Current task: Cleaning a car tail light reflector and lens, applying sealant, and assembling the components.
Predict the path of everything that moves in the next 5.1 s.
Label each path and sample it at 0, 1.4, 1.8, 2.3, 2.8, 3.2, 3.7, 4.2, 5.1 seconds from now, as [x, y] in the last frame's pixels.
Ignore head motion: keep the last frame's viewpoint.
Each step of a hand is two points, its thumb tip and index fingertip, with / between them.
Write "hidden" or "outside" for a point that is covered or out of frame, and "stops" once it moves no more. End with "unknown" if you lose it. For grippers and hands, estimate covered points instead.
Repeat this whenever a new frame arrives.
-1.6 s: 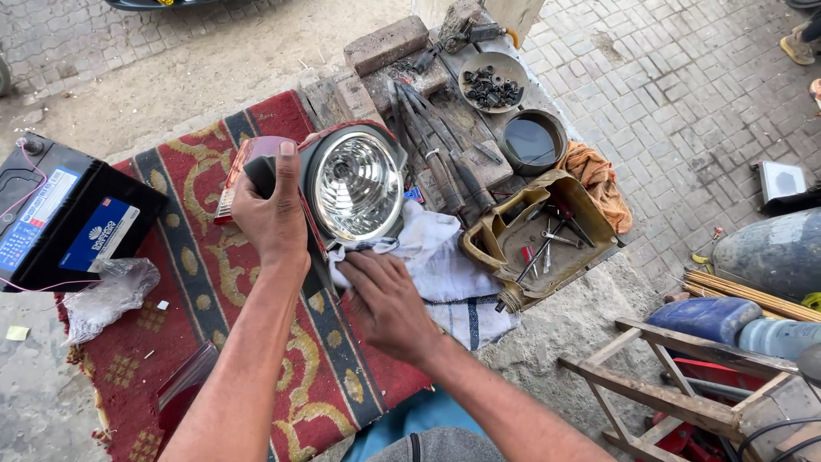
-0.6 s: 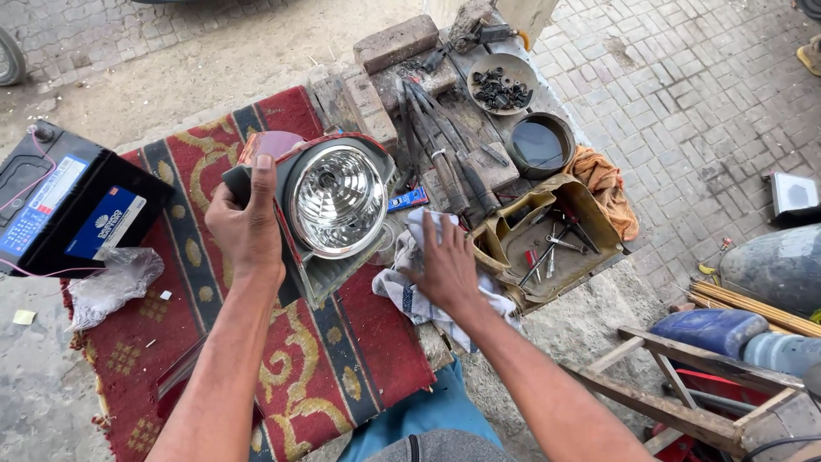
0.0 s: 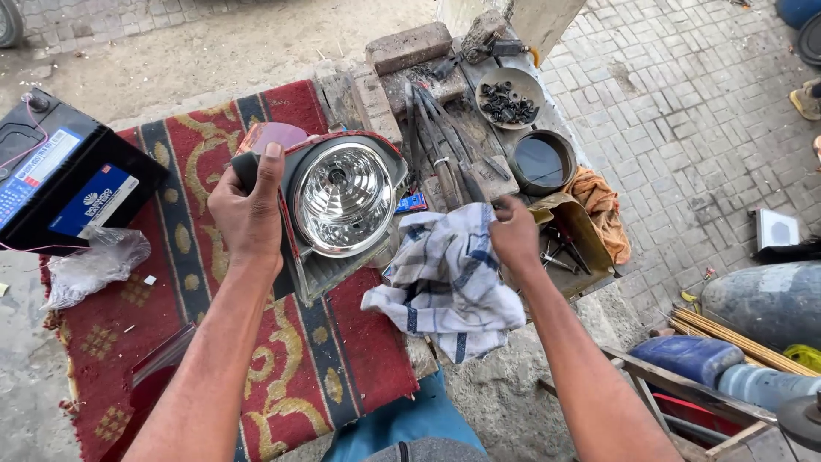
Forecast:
tail light housing with chrome reflector: [340, 205] [358, 217] [359, 224] [359, 217] [349, 214] [336, 226] [341, 224] [363, 220] [375, 215]
white cloth with blue checks: [446, 280] [466, 285] [455, 287] [444, 299] [444, 304] [431, 299] [423, 297] [427, 305] [427, 305]
left hand: [276, 148]/[272, 178] [305, 155]/[294, 186] [313, 160]/[303, 187] [332, 160]/[304, 178] [309, 162]/[283, 186] [296, 178]/[271, 200] [306, 173]/[279, 194] [318, 167]/[301, 189] [319, 172]/[301, 187]
right hand: [486, 227]/[494, 200] [444, 211]/[453, 224] [464, 186]/[469, 193] [455, 243]/[447, 226] [439, 298]/[428, 268] [422, 266]/[430, 269] [429, 271]/[428, 273] [502, 210]/[499, 202] [596, 184]/[608, 162]

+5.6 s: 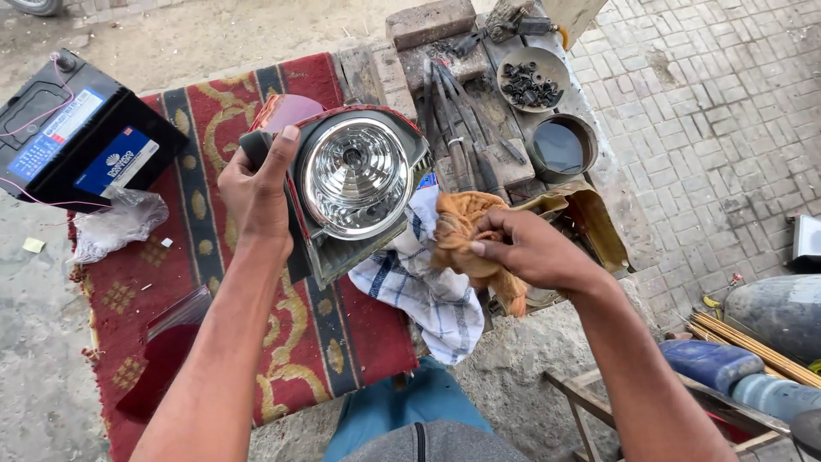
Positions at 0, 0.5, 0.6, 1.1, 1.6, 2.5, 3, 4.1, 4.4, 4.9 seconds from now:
tail light housing with chrome reflector: [351, 186] [331, 172] [327, 176] [329, 187] [290, 173] [308, 194] [302, 194] [290, 193] [298, 198] [301, 190]
orange rag: [475, 244] [361, 243] [362, 246] [378, 246] [390, 231] [379, 236] [379, 246] [388, 227] [398, 220] [415, 208]
left hand: [303, 125]/[292, 149] [282, 124]/[267, 143] [283, 130]/[264, 153] [311, 147]/[282, 170] [239, 123]/[225, 151] [255, 132]/[241, 159] [253, 130]/[236, 155] [241, 128]/[221, 152] [245, 135]/[226, 159] [234, 127]/[223, 154]
right hand: [476, 245]/[464, 236] [339, 306]/[316, 247] [340, 313]/[309, 249] [323, 301]/[311, 263] [402, 240]/[391, 220] [387, 230]/[367, 198] [380, 262]/[358, 239] [367, 237]/[340, 211] [401, 223]/[378, 196] [426, 215]/[415, 188]

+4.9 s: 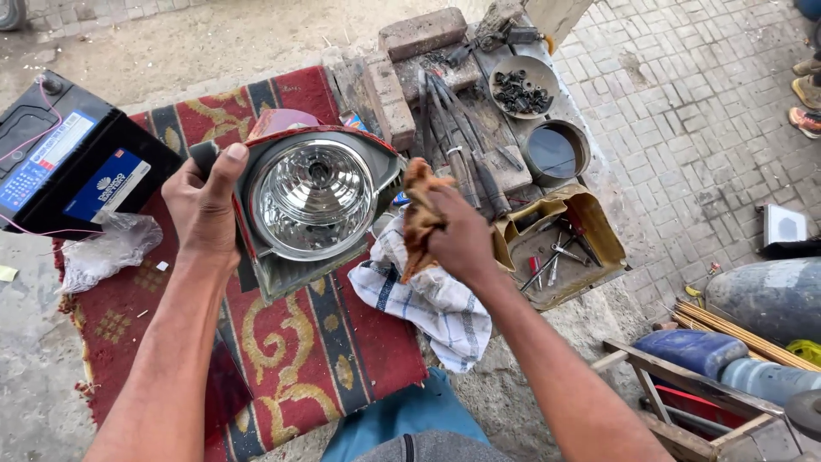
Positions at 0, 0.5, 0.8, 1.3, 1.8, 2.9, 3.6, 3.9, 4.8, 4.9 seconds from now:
tail light housing with chrome reflector: [312, 208] [330, 206] [321, 214] [303, 214] [299, 212] [287, 238] [285, 244] [282, 244] [271, 242] [271, 242]
white cloth with blue checks: [421, 293] [421, 293] [421, 293] [421, 293] [421, 293] [431, 275] [432, 297] stops
orange rag: [421, 218] [412, 245] [474, 204] [487, 237] [499, 220] stops
clear round lens: [376, 223] [376, 223] [376, 223] [376, 223] [376, 223] [376, 223] [376, 223] [390, 220] [397, 188] [393, 192]
left hand: [243, 148]/[231, 175] [277, 152]/[266, 176] [257, 158]/[241, 185] [230, 164]/[229, 190] [228, 175]/[234, 200] [225, 194]/[229, 214] [243, 217]/[208, 230] [232, 221]/[206, 236] [337, 159]/[370, 157] [347, 169]/[383, 167]
right hand: [432, 225]/[421, 198] [408, 276]/[407, 270] [530, 201]/[521, 189] [538, 228]/[541, 225] [431, 258]/[445, 227] [436, 268]/[446, 248] [370, 252]/[384, 194] [381, 251]/[396, 191] [439, 147]/[375, 171] [428, 147]/[374, 183]

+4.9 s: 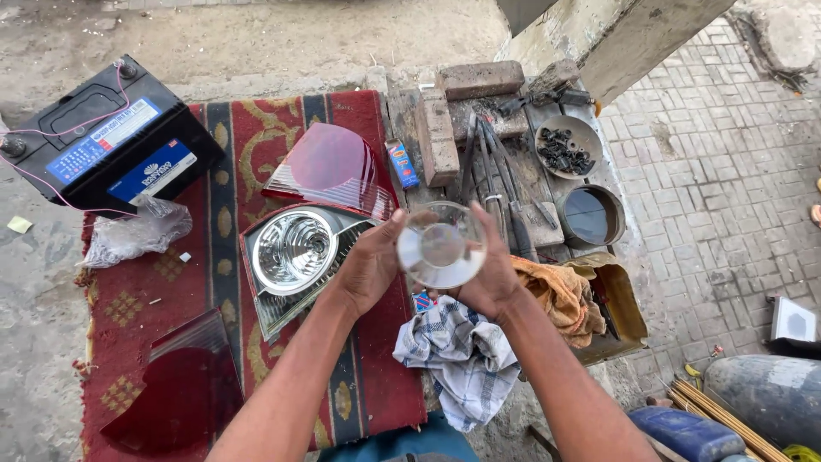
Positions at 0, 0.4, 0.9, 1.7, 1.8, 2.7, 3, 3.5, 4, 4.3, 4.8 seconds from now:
white cloth with blue checks: [457, 355] [457, 355] [451, 331] [457, 326] [461, 326] [449, 321] [448, 327] [454, 330] [450, 323] [447, 331] [448, 332]
clear round lens: [441, 244] [390, 232] [395, 240] [410, 243] [410, 241] [423, 248] [414, 248] [421, 252] [436, 244] [431, 240] [430, 235]
left hand: [401, 213]/[432, 214] [341, 210]/[376, 203] [349, 206]/[387, 194] [380, 207]/[412, 199] [383, 211]/[410, 203] [417, 212]/[425, 205] [406, 205]/[422, 203] [420, 210]/[437, 219] [431, 202]/[445, 212] [426, 201]/[441, 203] [425, 200]/[437, 199]
right hand: [480, 204]/[419, 226] [460, 233]/[457, 252] [492, 238]/[494, 247] [491, 263]/[494, 257] [496, 252]/[503, 252] [432, 302]/[421, 242] [435, 297]/[408, 256] [430, 303]/[420, 232] [438, 296]/[426, 235] [432, 306]/[430, 280] [445, 291]/[428, 278]

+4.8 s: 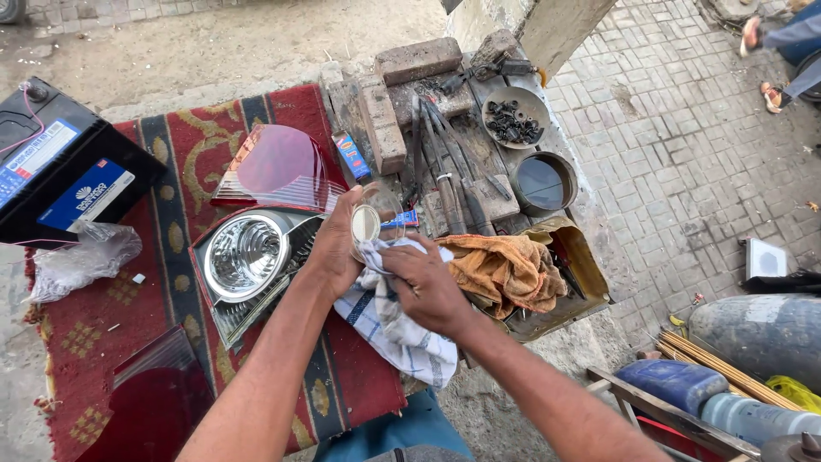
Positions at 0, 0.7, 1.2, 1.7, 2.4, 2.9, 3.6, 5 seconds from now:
clear round lens: [373, 222] [383, 219] [387, 225] [376, 225] [376, 241] [372, 235] stops
left hand: [361, 188]/[379, 186] [378, 195]/[381, 187] [375, 194]/[392, 199] [356, 193]/[382, 195] [372, 211]/[383, 213] [363, 194]/[384, 205] [363, 190]/[378, 201] [367, 193]/[386, 203]
right hand: [395, 275]/[375, 265] [374, 271]/[372, 255] [377, 267]/[367, 261] [398, 266]/[391, 244] [388, 248]/[374, 215] [391, 235]/[379, 214] [390, 242]/[376, 236] [376, 252]/[387, 219]

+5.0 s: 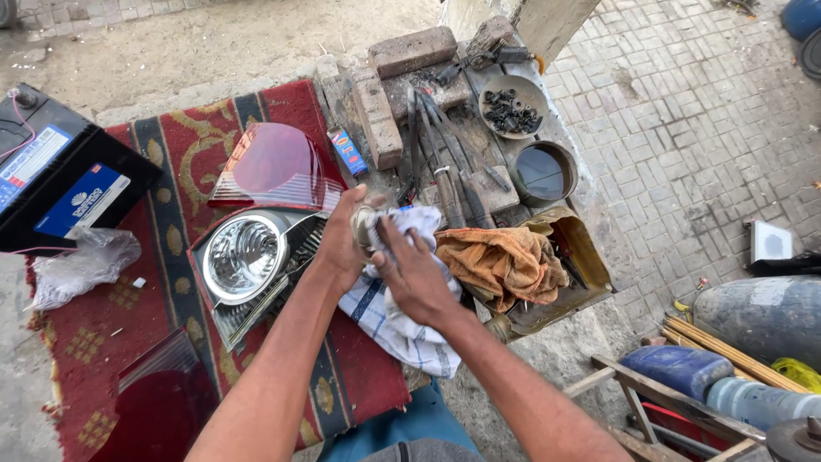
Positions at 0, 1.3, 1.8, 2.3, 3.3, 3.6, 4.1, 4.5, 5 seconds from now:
white cloth with blue checks: [398, 305] [402, 307] [408, 304] [408, 320] [408, 320] [410, 305] [418, 300] [416, 302] [411, 305]
clear round lens: [368, 228] [358, 219] [372, 235] [389, 236] [381, 245] [370, 244] [374, 247] [366, 251] [364, 246]
left hand: [362, 190]/[382, 198] [335, 180]/[362, 183] [349, 200]/[392, 196] [368, 198]/[401, 200] [343, 203]/[388, 199] [323, 207]/[372, 204] [331, 204]/[380, 203] [323, 207]/[375, 207] [322, 203]/[373, 204]
right hand: [371, 250]/[383, 215] [432, 264]/[419, 233] [438, 232]/[440, 210] [364, 285]/[405, 196] [443, 212]/[412, 260] [435, 264]/[457, 249] [465, 210]/[463, 218] [455, 208]/[456, 199] [423, 245]/[437, 216]

